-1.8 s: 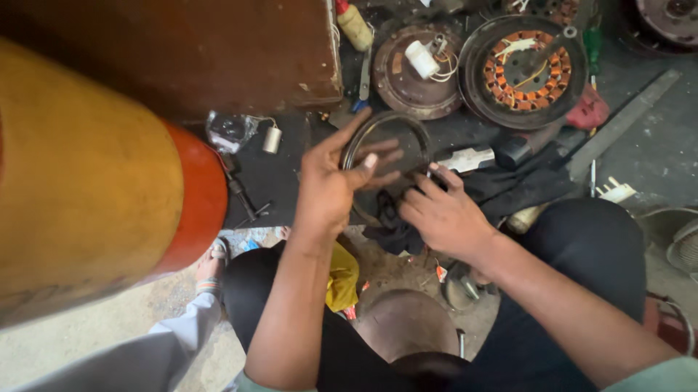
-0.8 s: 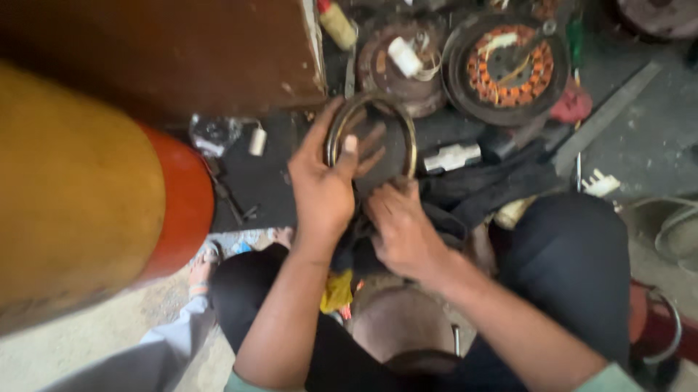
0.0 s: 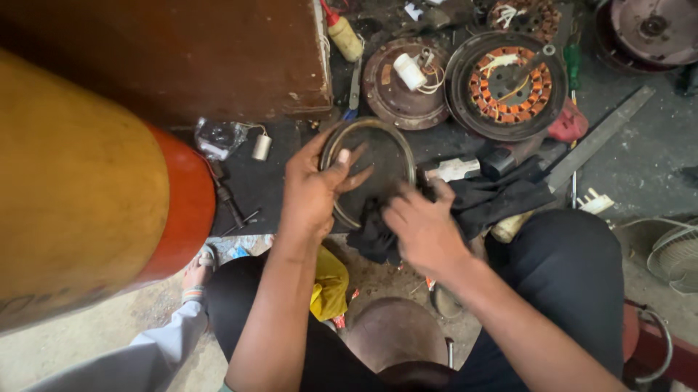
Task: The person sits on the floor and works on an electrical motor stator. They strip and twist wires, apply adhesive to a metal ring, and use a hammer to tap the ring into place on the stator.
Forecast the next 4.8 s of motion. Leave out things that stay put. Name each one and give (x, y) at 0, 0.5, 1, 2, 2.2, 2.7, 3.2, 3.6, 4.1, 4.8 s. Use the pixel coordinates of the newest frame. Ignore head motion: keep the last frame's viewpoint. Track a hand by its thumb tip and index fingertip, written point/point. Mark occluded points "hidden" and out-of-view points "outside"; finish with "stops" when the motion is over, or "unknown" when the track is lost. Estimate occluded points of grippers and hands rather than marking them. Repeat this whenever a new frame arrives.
metal ring: (368, 174) (367, 183) (367, 187) (382, 173) (379, 184) (394, 173) (427, 193) (399, 189) (412, 197) (299, 166)
black cloth: (469, 205) (470, 208) (442, 219) (451, 214) (481, 208) (541, 175) (635, 122) stops
left hand: (348, 155)/(346, 126) (354, 186)/(353, 121) (354, 199)/(353, 127) (371, 200)/(369, 137) (362, 196)/(371, 143) (358, 158)/(381, 134) (385, 203)/(399, 190) (320, 163)/(341, 169) (354, 163)/(381, 156) (294, 163)/(275, 141)
right hand: (402, 230)/(388, 211) (401, 243)/(388, 220) (369, 265)/(370, 244) (382, 248)/(378, 224) (442, 223)/(417, 199) unknown

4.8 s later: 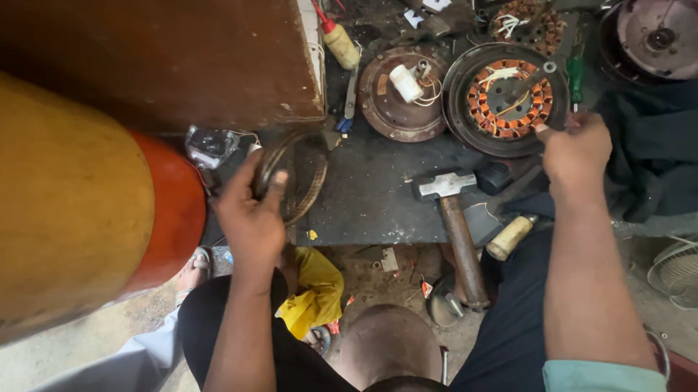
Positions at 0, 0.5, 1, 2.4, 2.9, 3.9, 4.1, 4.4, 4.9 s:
metal ring: (291, 177) (275, 171) (257, 169) (358, 208) (363, 210) (279, 187) (279, 188) (285, 189) (289, 192)
copper-wound stator in dark round housing: (507, 100) (509, 102) (513, 119) (356, 198) stops
left hand: (286, 175)/(267, 151) (267, 164)/(249, 145) (246, 161)/(231, 146) (327, 183)/(326, 184) (324, 180)/(323, 183) (218, 178)/(220, 198) (218, 178)/(222, 193) (220, 174)/(230, 185) (223, 174)/(233, 192)
right hand: (538, 122)/(566, 109) (556, 123)/(552, 120) (563, 156)/(569, 156) (412, 192)/(418, 158) (409, 186)/(407, 173) (378, 227)/(366, 208) (368, 244)/(372, 208) (383, 232)/(374, 213) (391, 203)/(384, 191)

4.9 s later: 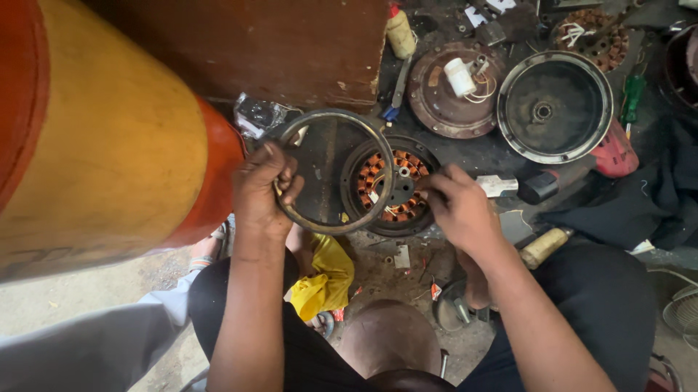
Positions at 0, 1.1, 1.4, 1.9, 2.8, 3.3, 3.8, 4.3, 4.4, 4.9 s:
metal ring: (333, 171) (333, 169) (316, 162) (324, 164) (399, 189) (395, 187) stops
left hand: (273, 143)/(279, 163) (278, 143)/(281, 162) (257, 142)/(265, 157) (267, 142)/(281, 145) (362, 166)/(355, 160) (357, 179)/(355, 168) stops
right hand: (426, 197)/(421, 185) (406, 180)/(403, 167) (402, 203)/(390, 189) (439, 194)/(428, 174) (441, 177)/(444, 169) (433, 175)/(437, 163) (432, 177)/(433, 158) stops

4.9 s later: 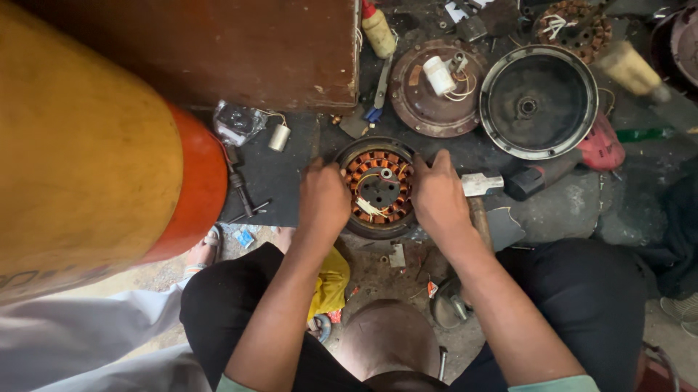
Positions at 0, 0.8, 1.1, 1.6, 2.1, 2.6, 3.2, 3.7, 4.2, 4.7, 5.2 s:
steel-headed hammer: (479, 218) (479, 218) (479, 218) (479, 218) (479, 218) (479, 218) (472, 223) (451, 260) stops
left hand: (342, 178)/(339, 174) (335, 182)/(324, 170) (344, 195)/(328, 179) (345, 198)/(336, 186) (342, 184)/(335, 184) (340, 181)/(326, 172) (387, 230)/(356, 140) (389, 233)/(361, 143) (390, 233)/(364, 142) (379, 230)/(362, 143) (380, 239)/(364, 143)
right hand: (420, 177)/(416, 157) (424, 180)/(432, 150) (417, 214)/(433, 159) (413, 212)/(425, 157) (389, 188)/(383, 173) (389, 192)/(400, 164) (456, 231)/(472, 206) (430, 263)/(437, 255) (429, 270)/(444, 256) (422, 267)/(433, 252) (425, 263)/(436, 248)

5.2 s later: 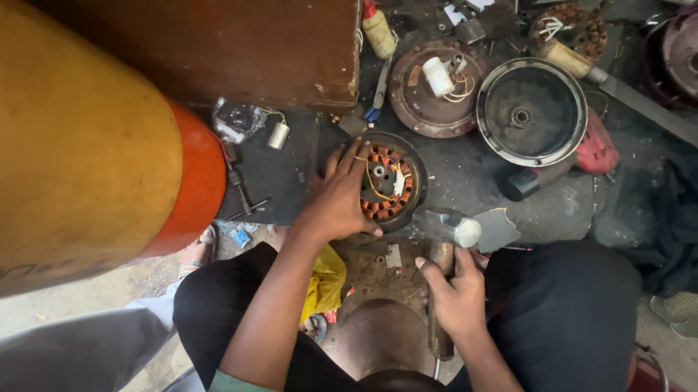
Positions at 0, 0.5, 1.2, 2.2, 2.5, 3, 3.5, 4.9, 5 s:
steel-headed hammer: (443, 261) (435, 265) (445, 262) (435, 262) (471, 234) (477, 191) stops
left hand: (377, 238)/(362, 142) (379, 235)/(371, 144) (363, 229)/(368, 143) (378, 229)/(371, 144) (367, 210)/(350, 149) (353, 186)/(335, 169) (356, 189)/(335, 160) (357, 198)/(342, 173) (357, 197)/(340, 168)
right hand: (422, 262)/(432, 247) (418, 266)/(434, 246) (424, 260)/(436, 245) (419, 257)/(440, 238) (454, 237)/(483, 217) (424, 198)/(442, 174) (378, 133)/(381, 161) (413, 175)/(416, 148) (423, 188)/(425, 162)

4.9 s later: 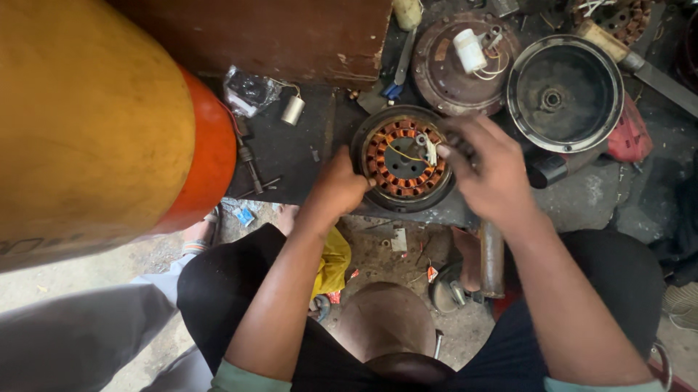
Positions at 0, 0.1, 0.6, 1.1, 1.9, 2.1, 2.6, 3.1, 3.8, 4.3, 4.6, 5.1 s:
left hand: (372, 179)/(356, 153) (372, 178)/(355, 147) (413, 175)/(407, 169) (412, 181)/(417, 168) (410, 178)/(408, 171) (409, 181)/(407, 172) (409, 182)/(408, 173) (407, 179)/(409, 172) (411, 174)/(409, 169) (407, 168)/(409, 166) (407, 170)/(406, 166) (407, 177)/(405, 171)
right hand: (436, 156)/(441, 128) (444, 170)/(448, 144) (416, 183)/(415, 164) (426, 195)/(423, 177) (423, 180)/(424, 168) (425, 178)/(427, 166) (422, 179)/(428, 165) (420, 183)/(427, 172) (423, 179)/(429, 167) (420, 178)/(422, 168) (418, 179)/(417, 169) (421, 184)/(422, 163)

